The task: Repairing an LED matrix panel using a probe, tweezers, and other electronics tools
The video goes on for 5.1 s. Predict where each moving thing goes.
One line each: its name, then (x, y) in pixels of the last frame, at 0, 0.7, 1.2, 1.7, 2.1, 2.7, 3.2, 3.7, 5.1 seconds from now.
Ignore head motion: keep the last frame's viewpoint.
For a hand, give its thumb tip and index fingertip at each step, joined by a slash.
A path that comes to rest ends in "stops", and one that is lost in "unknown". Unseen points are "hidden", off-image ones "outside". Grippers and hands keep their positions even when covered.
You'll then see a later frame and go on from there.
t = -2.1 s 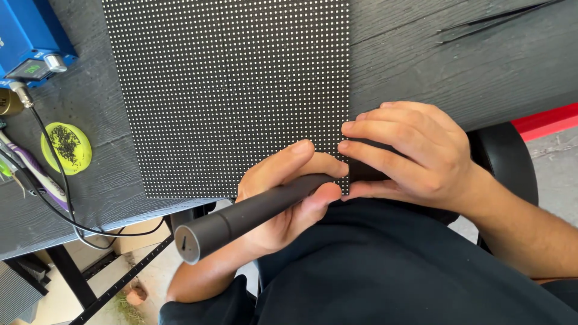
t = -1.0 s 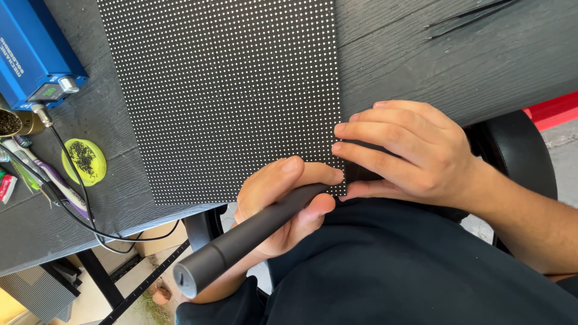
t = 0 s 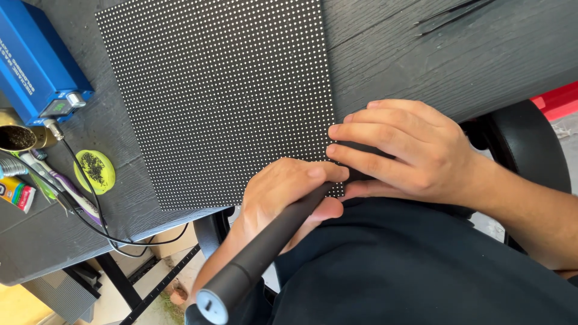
dark gray pen-shaped electric screwdriver: (269, 242) (267, 244) (271, 249) (274, 249) (270, 239) (279, 254) (282, 257) (272, 247) (277, 247)
left hand: (337, 207)/(323, 171) (337, 199)/(324, 176) (340, 202)/(326, 180) (341, 201)/(326, 186) (341, 208)/(324, 182) (330, 223)/(325, 198) (337, 220)/(323, 198) (334, 210)/(323, 191) (348, 200)/(330, 189)

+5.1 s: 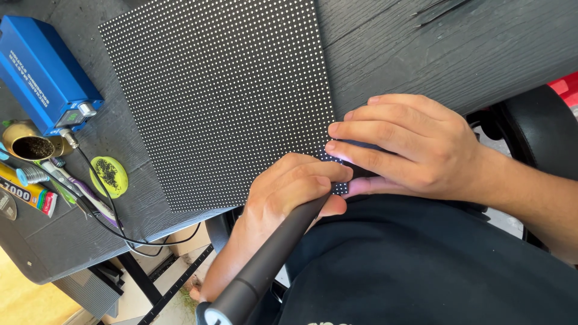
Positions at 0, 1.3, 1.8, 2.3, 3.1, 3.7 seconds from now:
dark gray pen-shaped electric screwdriver: (274, 251) (276, 249) (278, 248) (282, 247) (277, 240) (240, 231)
left hand: (344, 201)/(325, 191) (346, 198)/(328, 193) (349, 194)/(331, 193) (349, 195)/(331, 194) (349, 200)/(334, 191) (316, 206)/(306, 184)

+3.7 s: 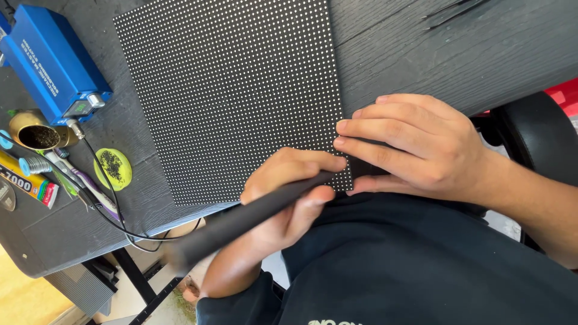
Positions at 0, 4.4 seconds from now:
dark gray pen-shaped electric screwdriver: (251, 216) outside
left hand: (326, 194)/(317, 172) outside/(73, 293)

